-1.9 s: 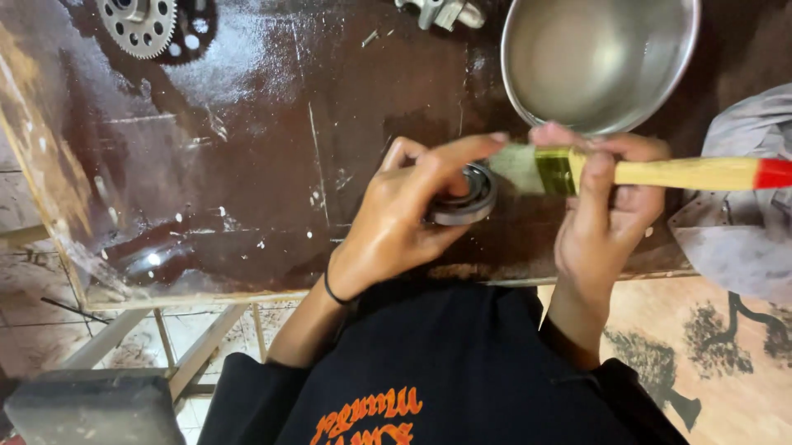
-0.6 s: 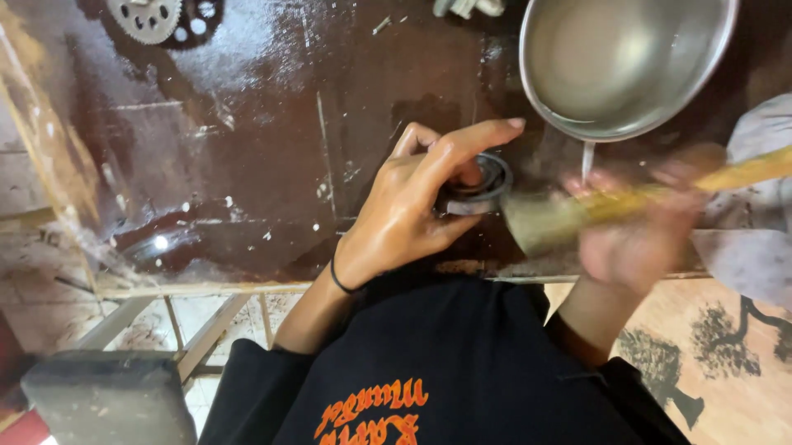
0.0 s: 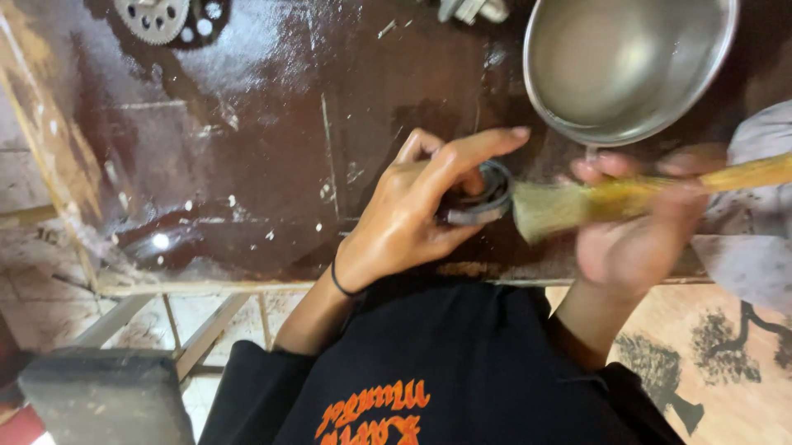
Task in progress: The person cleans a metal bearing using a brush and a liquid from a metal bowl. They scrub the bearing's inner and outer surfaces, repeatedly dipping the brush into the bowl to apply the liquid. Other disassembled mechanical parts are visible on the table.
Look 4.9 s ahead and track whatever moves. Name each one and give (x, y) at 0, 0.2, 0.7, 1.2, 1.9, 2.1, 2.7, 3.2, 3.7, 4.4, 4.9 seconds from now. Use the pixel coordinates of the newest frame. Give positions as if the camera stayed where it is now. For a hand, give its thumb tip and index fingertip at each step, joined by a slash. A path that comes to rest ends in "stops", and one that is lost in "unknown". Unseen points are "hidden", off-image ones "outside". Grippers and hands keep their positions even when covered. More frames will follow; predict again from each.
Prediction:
steel ball bearing: (476, 193) (475, 197) (477, 189) (481, 201) (478, 200) (479, 195) (481, 200) (475, 209) (467, 193) (460, 127) (424, 145)
yellow paintbrush with red tip: (681, 188) (656, 173) (678, 196) (647, 199) (664, 196) (690, 220) (700, 206) (667, 195) (693, 182) (645, 222) (652, 211)
left hand: (496, 220)/(504, 145) (491, 221)/(509, 143) (492, 222)/(504, 150) (494, 225)/(513, 157) (490, 226)/(508, 165) (490, 224)/(504, 154) (496, 223)/(509, 146) (491, 238)/(513, 162) (477, 214)/(495, 131) (445, 162)/(443, 95) (371, 114)/(426, 104)
right hand: (678, 177)/(658, 163) (618, 156)/(607, 146) (662, 183)/(646, 170) (616, 191)/(611, 160) (636, 182)/(637, 153) (697, 222)/(660, 192) (702, 195)/(678, 181) (609, 166)/(600, 153) (644, 148)/(647, 144) (625, 218)/(628, 185) (645, 214)/(630, 184)

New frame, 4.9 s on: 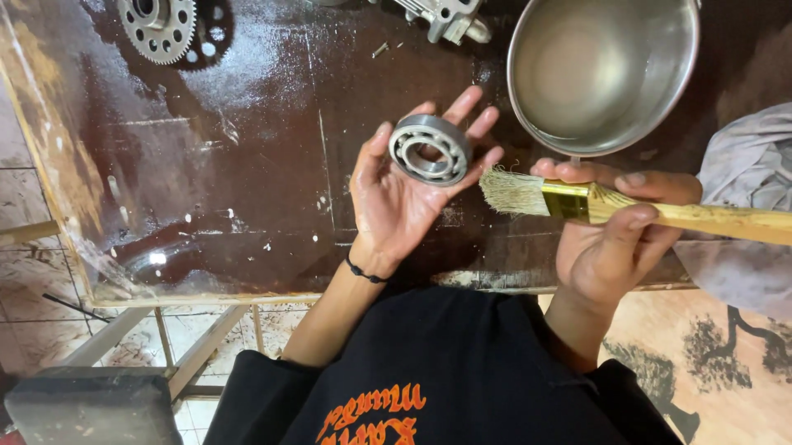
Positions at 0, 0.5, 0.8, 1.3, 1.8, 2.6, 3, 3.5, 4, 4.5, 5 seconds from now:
steel ball bearing: (429, 151) (448, 147) (453, 149) (437, 144) (452, 147) (439, 149) (437, 147) (430, 139) (443, 148) (433, 143) (443, 155)
yellow paintbrush with red tip: (650, 213) (516, 222) (510, 225) (494, 252) (559, 199) (481, 234) (491, 228) (580, 176) (488, 169) (560, 219) (601, 179)
left hand: (379, 121)/(432, 112) (406, 112)/(455, 114) (420, 108)/(478, 87) (402, 103)/(463, 81) (414, 105)/(476, 91) (403, 108)/(466, 93) (402, 107)/(465, 98) (385, 98)/(452, 82) (401, 101)/(473, 94) (383, 98)/(459, 89) (397, 107)/(475, 97)
right hand: (643, 215)/(628, 188) (483, 191)/(495, 160) (465, 178)/(475, 154) (455, 214)/(453, 189) (493, 171)/(503, 146) (439, 196)/(438, 169) (446, 201)/(443, 173) (492, 197)/(494, 161) (447, 192)/(447, 135) (471, 224)/(462, 189) (509, 160)/(516, 139)

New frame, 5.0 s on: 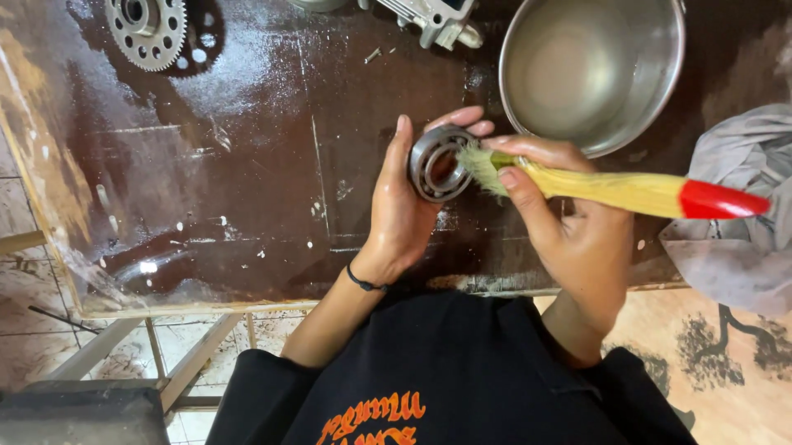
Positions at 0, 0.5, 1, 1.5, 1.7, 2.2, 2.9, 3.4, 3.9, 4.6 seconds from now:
yellow paintbrush with red tip: (600, 188) (526, 240) (496, 255) (512, 235) (519, 221) (471, 281) (683, 87) (707, 199) (531, 185) (529, 198)
left hand: (398, 116)/(474, 107) (395, 112)/(474, 112) (397, 111)/(473, 105) (389, 114)/(465, 107) (398, 111)/(470, 106) (394, 114)/(470, 113) (387, 125)/(453, 119) (387, 125)/(455, 121) (391, 125)/(464, 124) (369, 110)/(454, 110)
right hand: (510, 169)/(517, 149) (444, 193)/(449, 166) (444, 204)/(447, 176) (460, 220)/(453, 192) (462, 176)/(468, 151) (443, 241)/(426, 214) (620, 83)/(622, 68) (655, 167)/(679, 140) (473, 156)/(478, 130) (461, 159)/(461, 135)

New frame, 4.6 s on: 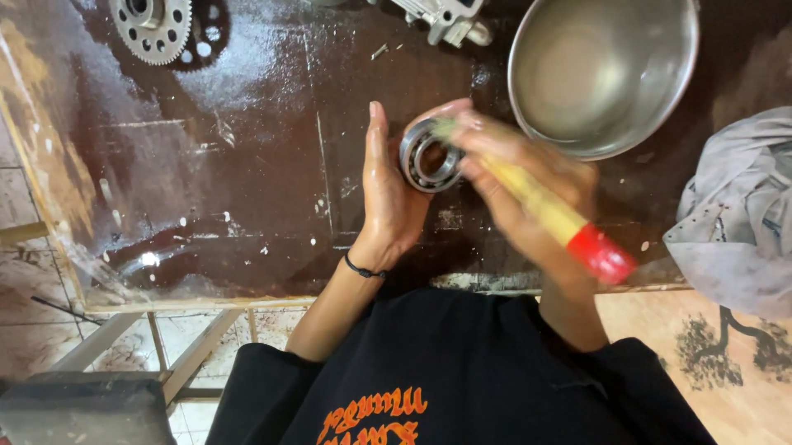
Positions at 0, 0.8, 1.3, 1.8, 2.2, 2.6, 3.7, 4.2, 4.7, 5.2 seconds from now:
steel ball bearing: (433, 156) (444, 167) (432, 162) (434, 162) (433, 157) (438, 166) (437, 173) (439, 172) (441, 174) (434, 159)
yellow paintbrush with red tip: (530, 198) (489, 254) (525, 203) (469, 258) (467, 259) (491, 242) (523, 193) (477, 250) (511, 222) (504, 209)
left hand: (368, 109)/(454, 110) (384, 108)/(481, 116) (366, 111)/(461, 115) (369, 108)/(466, 113) (364, 106)/(465, 108) (368, 107)/(472, 117) (365, 118)/(465, 127) (375, 115)/(467, 119) (374, 122)/(469, 123) (359, 112)/(453, 104)
right hand: (462, 159)/(461, 135) (444, 228)/(433, 211) (471, 177)/(472, 149) (422, 227)/(413, 204) (427, 236)/(416, 211) (442, 223)/(438, 198) (478, 175)/(475, 152) (443, 217)/(436, 194) (475, 207)/(469, 184) (459, 164)/(461, 143)

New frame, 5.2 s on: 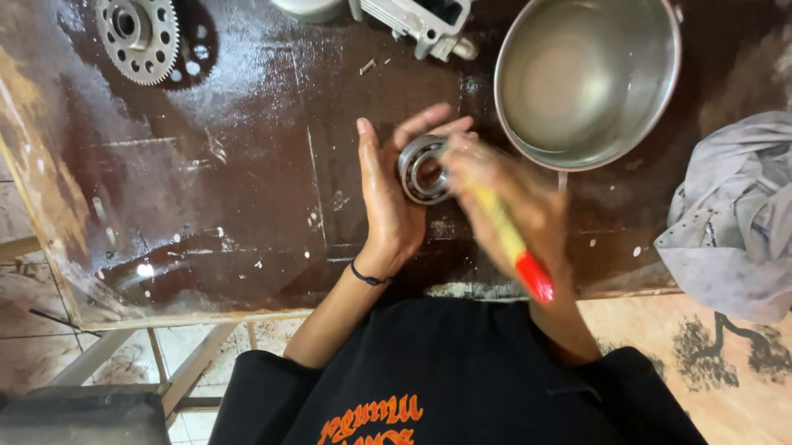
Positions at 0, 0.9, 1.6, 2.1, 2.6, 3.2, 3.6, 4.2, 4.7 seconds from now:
steel ball bearing: (431, 169) (438, 176) (436, 178) (438, 176) (438, 179) (448, 183) (447, 178) (443, 185) (438, 189)
yellow paintbrush with red tip: (499, 220) (490, 227) (494, 254) (529, 198) (471, 280) (497, 231) (477, 253) (528, 214) (474, 281)
left hand: (357, 124)/(449, 116) (363, 126)/(442, 120) (362, 130)/(448, 127) (363, 128)/(453, 125) (363, 125)/(459, 122) (375, 127)/(465, 130) (371, 124)/(463, 125) (373, 128)/(455, 134) (369, 132)/(454, 135)
right hand: (455, 175)/(456, 155) (443, 222)/(436, 193) (439, 243)/(432, 216) (475, 171)/(478, 147) (431, 250)/(410, 226) (449, 188)/(448, 166) (442, 220)/(430, 199) (476, 180)/(478, 161) (431, 262)/(417, 232)

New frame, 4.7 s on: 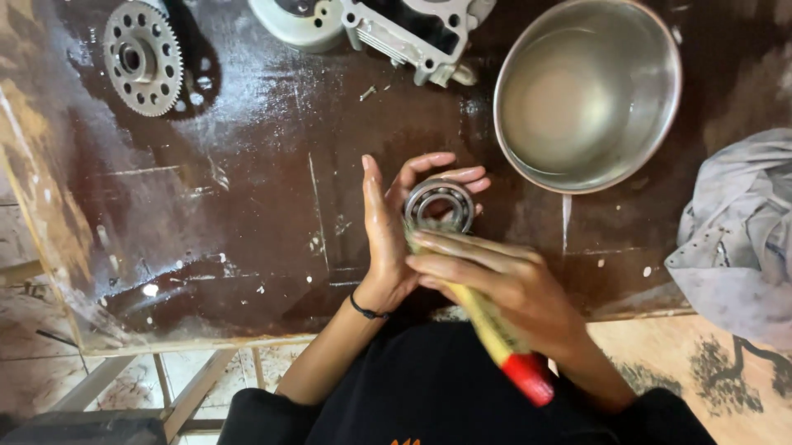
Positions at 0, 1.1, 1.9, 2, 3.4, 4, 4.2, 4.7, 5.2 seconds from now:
steel ball bearing: (439, 211) (440, 208) (439, 208) (447, 215) (434, 230) (419, 217) (426, 215) (418, 209) (407, 202)
yellow paintbrush with red tip: (476, 310) (492, 306) (513, 287) (549, 248) (522, 245) (511, 262) (468, 316) (507, 282) (518, 281)
left hand: (367, 157)/(455, 155) (364, 154)/(454, 156) (365, 155)/(447, 159) (372, 158)/(454, 165) (361, 182)/(431, 184) (347, 179)/(419, 177) (355, 175)/(426, 175) (343, 172)/(418, 166) (334, 161)/(409, 156)
right hand: (432, 289)/(416, 260) (451, 283)/(431, 252) (471, 274)/(457, 246) (493, 223)/(493, 198) (481, 223)/(480, 192) (467, 244)/(460, 217) (441, 305)/(422, 279) (458, 251)/(452, 236) (460, 252)/(459, 232)

